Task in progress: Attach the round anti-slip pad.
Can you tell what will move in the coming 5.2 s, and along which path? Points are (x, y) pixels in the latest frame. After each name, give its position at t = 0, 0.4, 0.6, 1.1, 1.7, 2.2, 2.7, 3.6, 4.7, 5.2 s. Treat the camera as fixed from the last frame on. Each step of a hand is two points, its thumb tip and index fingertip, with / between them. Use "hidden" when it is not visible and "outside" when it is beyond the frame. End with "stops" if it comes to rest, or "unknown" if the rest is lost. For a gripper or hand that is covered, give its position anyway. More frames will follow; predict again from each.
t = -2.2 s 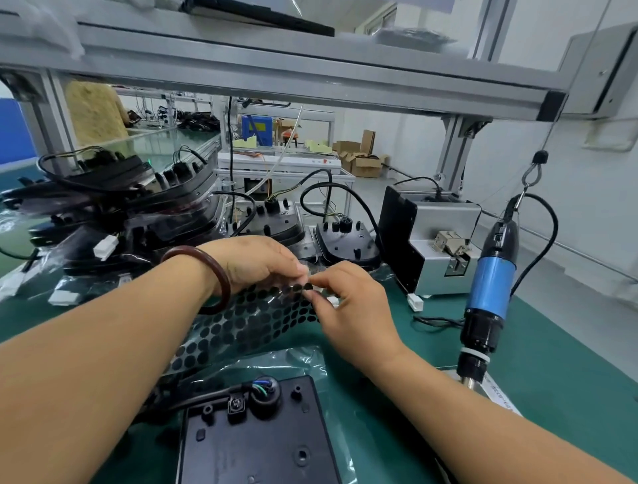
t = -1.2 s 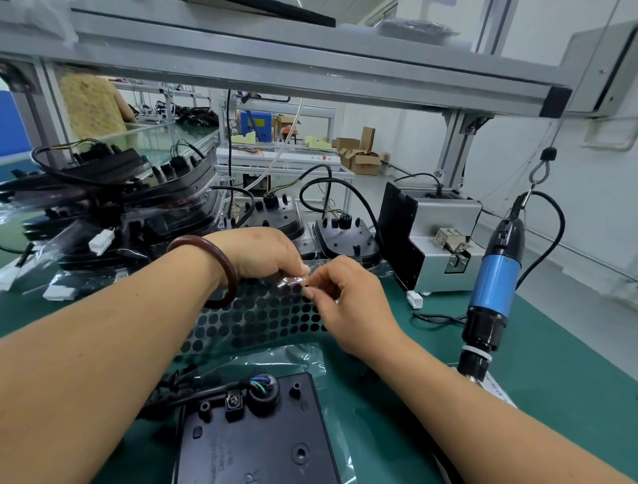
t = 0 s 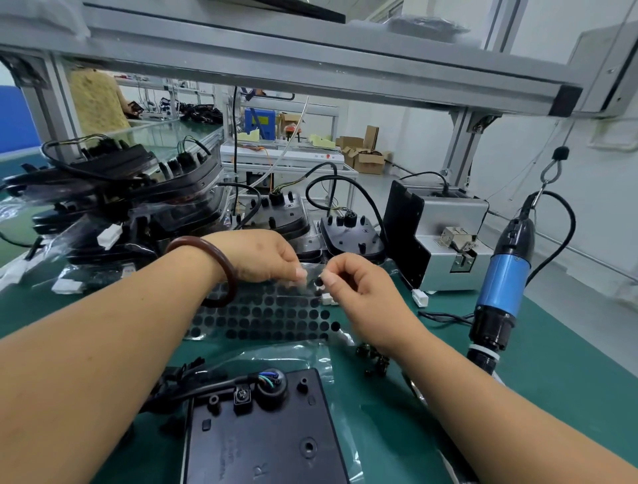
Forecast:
clear sheet of black round pads: (264, 313) (200, 402) (200, 402) (200, 402) (200, 402) (200, 402) (200, 402) (200, 402) (224, 311) (224, 400)
small round black pad: (320, 279) (312, 294) (313, 324) (313, 428) (304, 444) (310, 426) (308, 458) hidden hidden hidden
left hand: (311, 274)/(306, 289) (297, 278)/(311, 272) (287, 307)/(302, 303) (266, 428)/(271, 419) outside outside outside (243, 460)/(259, 470) (52, 128)/(58, 115) (304, 312)/(350, 228)
right hand: (322, 274)/(325, 286) (311, 299)/(319, 310) (310, 323)/(319, 334) (315, 423)/(332, 449) (303, 443)/(304, 447) (314, 420)/(313, 427) (321, 428)/(318, 440) (346, 341)/(336, 360) (320, 283)/(312, 295) (277, 100)/(271, 160)

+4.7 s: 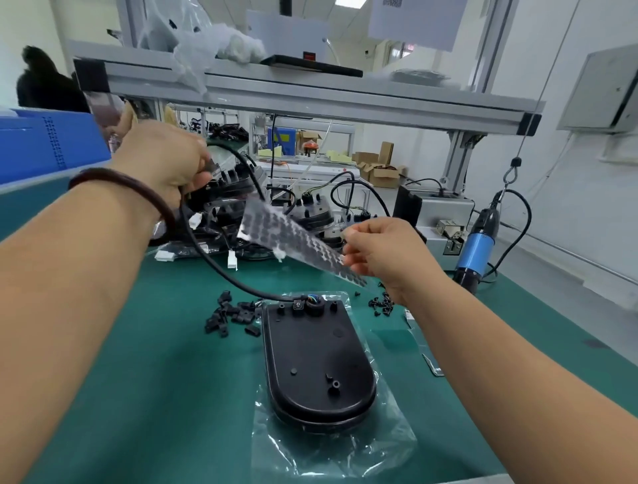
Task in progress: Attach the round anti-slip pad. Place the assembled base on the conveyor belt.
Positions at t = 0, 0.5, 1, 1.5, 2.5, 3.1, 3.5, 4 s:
clear sheet of black round pads: (297, 242) (243, 294) stops
black plastic base with cable: (317, 361) (317, 361) (317, 361) (317, 361) (280, 335) (199, 351) (15, 319) outside
left hand: (202, 147)/(210, 140) (348, 210)/(364, 182) (304, 252)/(326, 248) (256, 290)/(253, 271) (229, 309)/(215, 286) (172, 331)/(156, 291) outside outside
right hand: (346, 237)/(341, 242) (331, 134)/(325, 162) (359, 243)/(341, 246) (344, 298)/(338, 280) (314, 287)/(296, 264) (278, 297)/(258, 273) (117, 265)/(97, 247) outside

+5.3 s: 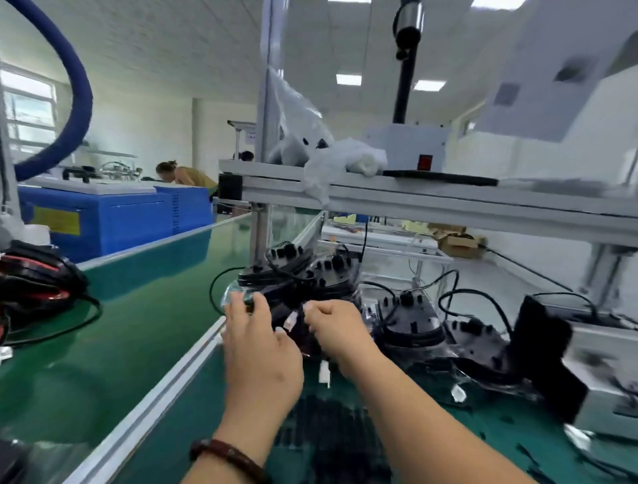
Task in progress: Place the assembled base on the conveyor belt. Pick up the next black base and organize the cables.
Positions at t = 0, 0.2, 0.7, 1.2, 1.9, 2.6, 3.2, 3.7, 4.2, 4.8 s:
black plastic base with cable: (411, 319) (411, 319) (412, 319) (436, 328) outside (458, 476) stops
left hand: (272, 323)/(249, 283) (365, 330)/(359, 300) (390, 327)/(390, 334) (409, 310)/(408, 314) (430, 478)/(406, 439) (411, 379)/(409, 360) (440, 296)/(448, 303) (419, 277)/(421, 277) (394, 254)/(404, 252) (402, 233)/(416, 230)
right hand: (306, 305)/(308, 332) (411, 303)/(420, 323) (432, 310)/(446, 326) (462, 332)/(457, 340) outside (481, 341)/(498, 373) (447, 353)/(438, 363) (489, 379)/(490, 340) (484, 362)/(498, 333) (482, 364)/(486, 348)

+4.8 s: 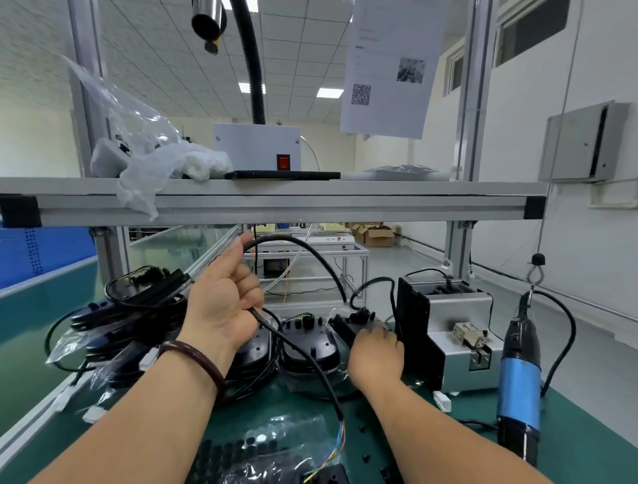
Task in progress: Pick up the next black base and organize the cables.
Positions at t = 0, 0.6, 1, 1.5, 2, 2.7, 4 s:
black plastic base with cable: (324, 477) (324, 477) (324, 477) (324, 477) (324, 477) outside outside
black plastic base with cable: (361, 331) (373, 349) stops
left hand: (238, 240)/(251, 234) (228, 258)/(245, 264) (299, 257)/(315, 224) (311, 207)/(305, 212) (304, 260)/(279, 277) (313, 435)/(321, 421) (316, 452)/(313, 465)
right hand: (362, 354)/(367, 336) (382, 260)/(371, 261) (323, 244)/(311, 250) (378, 203)/(378, 211) (450, 238)/(441, 238) (418, 304)/(412, 300) (281, 415)/(308, 424)

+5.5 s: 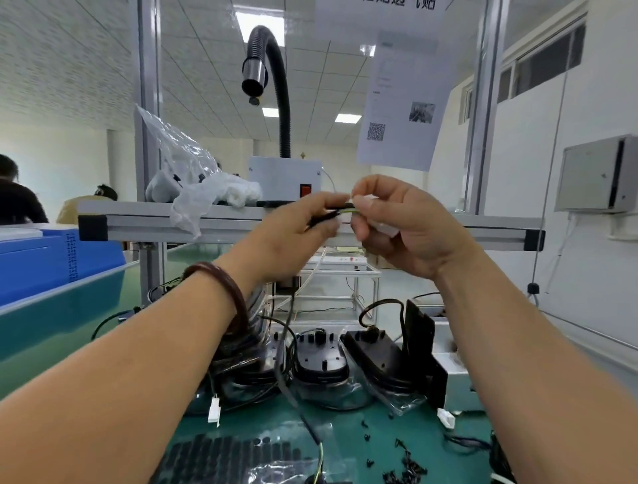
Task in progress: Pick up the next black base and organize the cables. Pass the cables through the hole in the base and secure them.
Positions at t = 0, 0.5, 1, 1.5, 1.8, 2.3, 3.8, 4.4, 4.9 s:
black plastic base with cable: hidden hidden (329, 482) (329, 482) outside outside outside stops
left hand: (340, 223)/(352, 194) (317, 223)/(308, 236) (336, 230)/(321, 237) (315, 352)/(283, 386) outside/(343, 466) outside/(330, 481) (276, 453)/(286, 422) (214, 440)/(236, 447) outside
right hand: (352, 203)/(357, 201) (359, 219)/(364, 226) (405, 226)/(410, 233) (398, 299)/(398, 303) (368, 361)/(362, 368) (295, 435)/(306, 448) (295, 459)/(306, 455) outside outside

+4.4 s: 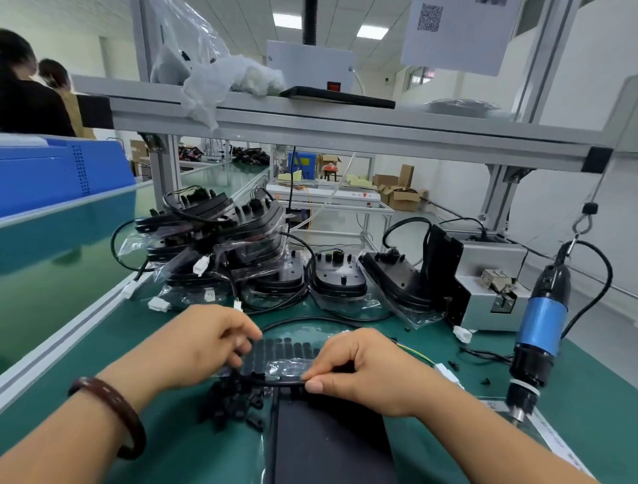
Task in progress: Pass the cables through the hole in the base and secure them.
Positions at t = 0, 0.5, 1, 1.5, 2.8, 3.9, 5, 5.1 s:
small black cable clamp: hidden hidden hidden (235, 381) (295, 334) (295, 329) (312, 363) (312, 361)
left hand: (240, 332)/(262, 339) (265, 386)/(267, 380) (261, 354)/(257, 361) (242, 370)/(245, 375) (294, 338)/(296, 347) (291, 326)/(305, 311) (307, 369)/(311, 369) (306, 372)/(314, 367)
right hand: (306, 383)/(303, 380) (302, 388)/(303, 385) (302, 384)/(304, 386) (304, 386)/(304, 387) (300, 344)/(295, 340) (303, 335)/(297, 335) (305, 352)/(307, 359) (306, 350)/(309, 355)

